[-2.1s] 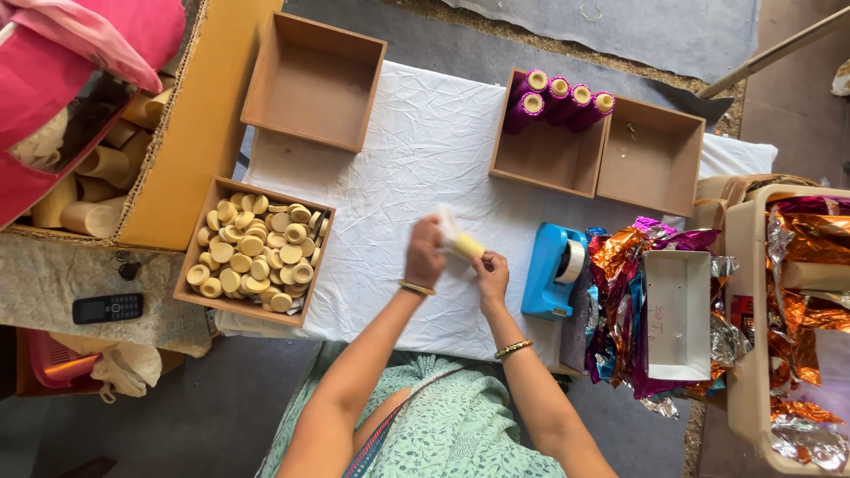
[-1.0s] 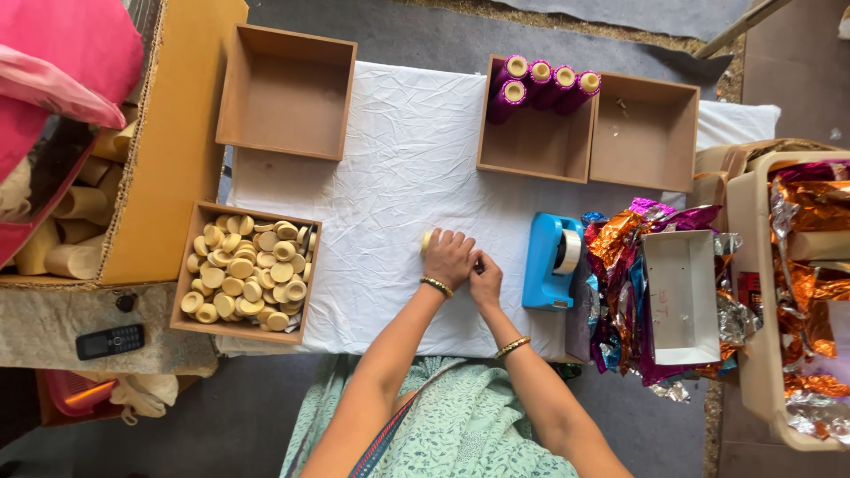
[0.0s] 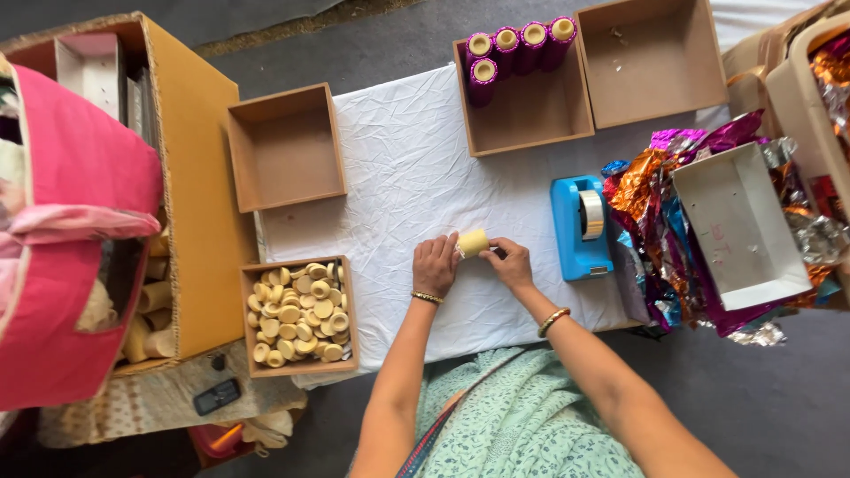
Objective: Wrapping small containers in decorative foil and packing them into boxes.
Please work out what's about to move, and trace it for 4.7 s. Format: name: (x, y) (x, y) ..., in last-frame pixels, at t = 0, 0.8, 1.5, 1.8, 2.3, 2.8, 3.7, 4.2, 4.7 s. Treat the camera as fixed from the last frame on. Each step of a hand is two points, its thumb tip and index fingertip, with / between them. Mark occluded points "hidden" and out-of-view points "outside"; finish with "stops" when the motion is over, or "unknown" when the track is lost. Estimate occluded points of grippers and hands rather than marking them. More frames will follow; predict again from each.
beige cylindrical container: (471, 243) (472, 241) (469, 244) (464, 247) (456, 253) (449, 258) (436, 268) (454, 242) (455, 248)
small white wiping cloth: (458, 248) (461, 244) (468, 246) (482, 243) (453, 246) (456, 259) (460, 258) (456, 255) (437, 263)
left hand: (461, 252)/(457, 231) (462, 248)/(459, 231) (469, 246)/(467, 228) (480, 240)/(478, 220) (451, 264)/(453, 241) (450, 262)/(450, 230) (449, 265)/(449, 226) (452, 254)/(451, 228) (437, 265)/(431, 238)
right hand: (482, 251)/(486, 245) (482, 245)/(484, 241) (477, 248)/(478, 242) (484, 249)/(483, 244) (464, 258)/(463, 250) (460, 256)/(457, 253) (467, 256)/(460, 248) (459, 246)/(460, 240) (468, 253)/(469, 243)

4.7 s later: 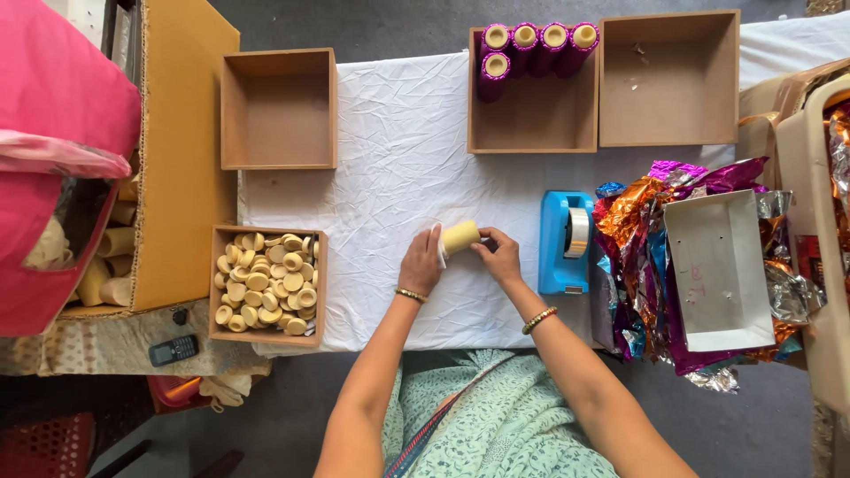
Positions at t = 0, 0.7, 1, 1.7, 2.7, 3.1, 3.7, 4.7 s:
beige cylindrical container: (460, 236) (464, 233) (472, 236) (463, 236) (469, 233) (468, 237) (462, 241) (443, 243)
small white wiping cloth: (440, 248) (469, 244) (466, 241) (448, 222) (462, 234) (468, 239) (443, 253) (452, 234)
left hand: (439, 251)/(437, 223) (461, 248)/(465, 219) (461, 243)/(461, 220) (444, 229)/(447, 200) (473, 245)/(477, 209) (457, 249)/(461, 220) (429, 257)/(437, 231) (491, 242)/(495, 214)

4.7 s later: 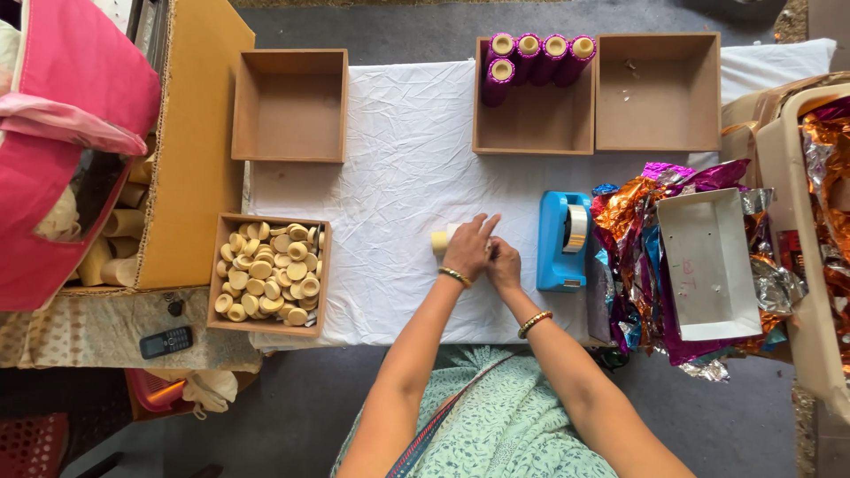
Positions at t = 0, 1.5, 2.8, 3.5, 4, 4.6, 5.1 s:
beige cylindrical container: (445, 243) (444, 237) (457, 242) (465, 229) (468, 228) (454, 229) (454, 231)
small white wiping cloth: (456, 232) (481, 241) (431, 246) (428, 219) (465, 229) (452, 231) (451, 240)
left hand: (493, 242)/(497, 214) (488, 239)/(487, 223) (439, 237)/(439, 231) (421, 220)/(416, 215) (460, 233)/(459, 217) (454, 247)/(463, 235) (450, 240)/(437, 223)
right hand: (484, 242)/(485, 243) (480, 240)/(483, 242) (467, 250)/(476, 244) (455, 236)/(463, 212) (455, 228)/(457, 215) (447, 237)/(447, 216) (446, 235)/(447, 220)

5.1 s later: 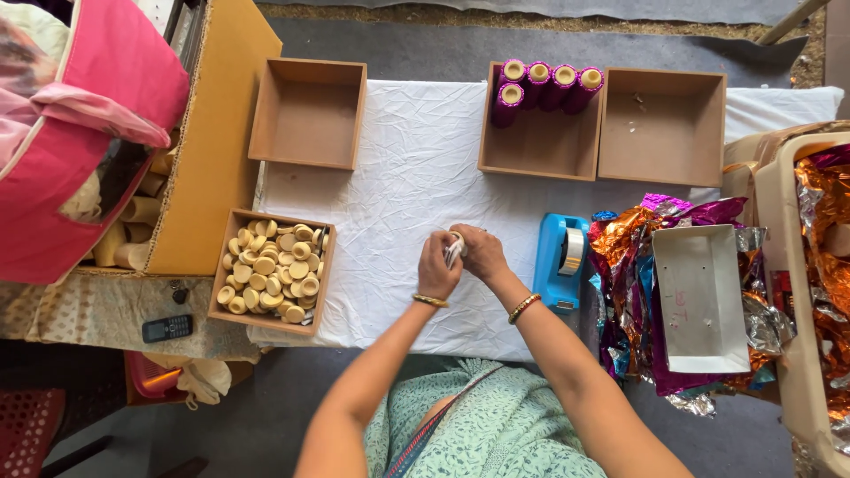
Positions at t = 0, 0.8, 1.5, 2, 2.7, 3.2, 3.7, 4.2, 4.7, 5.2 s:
beige cylindrical container: (457, 243) (460, 246) (476, 232) (476, 232) (476, 232) (476, 232) (450, 203) (424, 193) stops
small white wiping cloth: (453, 251) (452, 247) (418, 242) (419, 240) (415, 244) (415, 244) (415, 244) (415, 244) (426, 243) (475, 260)
round beige lid: hidden hidden hidden hidden hidden (291, 252) (294, 248) (438, 264) (450, 242) (450, 242)
left hand: (452, 251)/(441, 233) (455, 253)/(446, 243) (399, 252)/(389, 237) (441, 256)/(430, 228) (391, 271)/(387, 273) (309, 252)/(296, 236) (316, 248)/(304, 240) (442, 263)/(443, 256) (416, 245)/(407, 218) (454, 264)/(447, 253)
right hand: (448, 246)/(451, 231) (455, 253)/(454, 237) (489, 260)/(496, 224) (477, 273)/(476, 249) (474, 279)/(476, 251) (452, 272)/(460, 261) (447, 212)/(462, 191) (449, 258)/(452, 248) (471, 249)/(477, 227) (473, 263)/(477, 254)

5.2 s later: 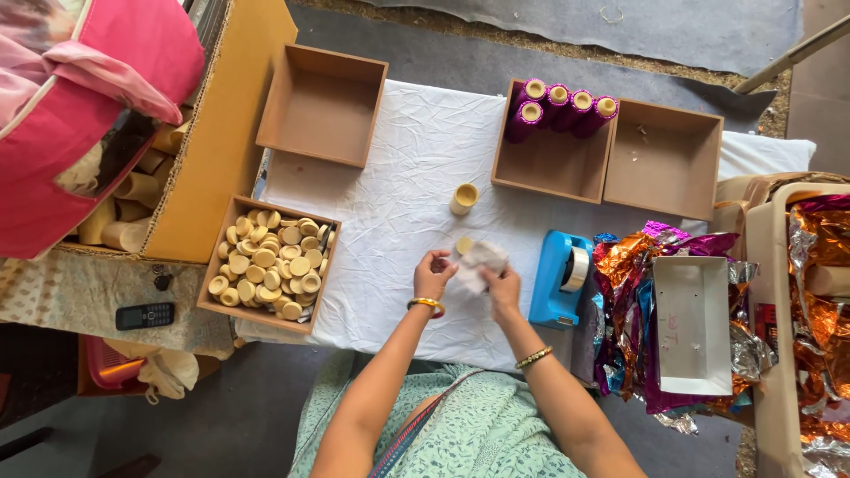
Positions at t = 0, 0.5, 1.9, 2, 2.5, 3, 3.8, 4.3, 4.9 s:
small white wiping cloth: (479, 264) (466, 254) (461, 249) (461, 251) (457, 249) (458, 252) (465, 260) stops
round beige lid: (464, 246) (454, 251) hidden hidden hidden hidden (455, 264) stops
left hand: (460, 267)/(452, 255) (455, 250)/(453, 245) (451, 253)/(452, 250) (454, 252)/(452, 249) (448, 254)/(449, 250) (450, 257)/(450, 248) (455, 267)/(447, 263) (457, 260)/(451, 261) (454, 268)/(450, 261)
right hand: (479, 267)/(481, 259) (465, 261)/(465, 243) (461, 257)/(456, 247) (464, 261)/(458, 248) (466, 260)/(455, 248) (463, 264)/(457, 255) (463, 265)/(465, 255) stops

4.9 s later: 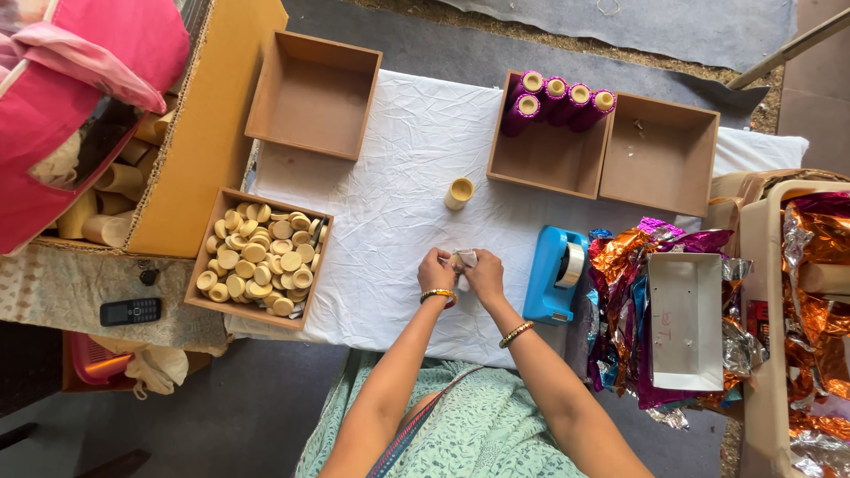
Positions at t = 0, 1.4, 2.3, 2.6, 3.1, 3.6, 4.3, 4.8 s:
small white wiping cloth: (465, 259) (450, 262) (449, 263) (459, 254) (489, 253) (473, 234) (469, 235) (442, 242)
round beige lid: (456, 262) hidden hidden hidden hidden (443, 241) (445, 241) (436, 243)
left hand: (450, 263)/(446, 256) (444, 261)/(450, 249) (445, 259)/(451, 249) (447, 268)/(450, 248) (460, 260)/(459, 251) (439, 245)/(436, 225) (446, 251)/(445, 231) (433, 249)/(441, 232)
right hand: (458, 261)/(462, 252) (459, 267)/(452, 261) (461, 263)/(451, 257) (471, 259)/(465, 249) (488, 246)/(491, 243) (473, 240)/(474, 229) (474, 243)/(466, 230) (455, 250)/(441, 238)

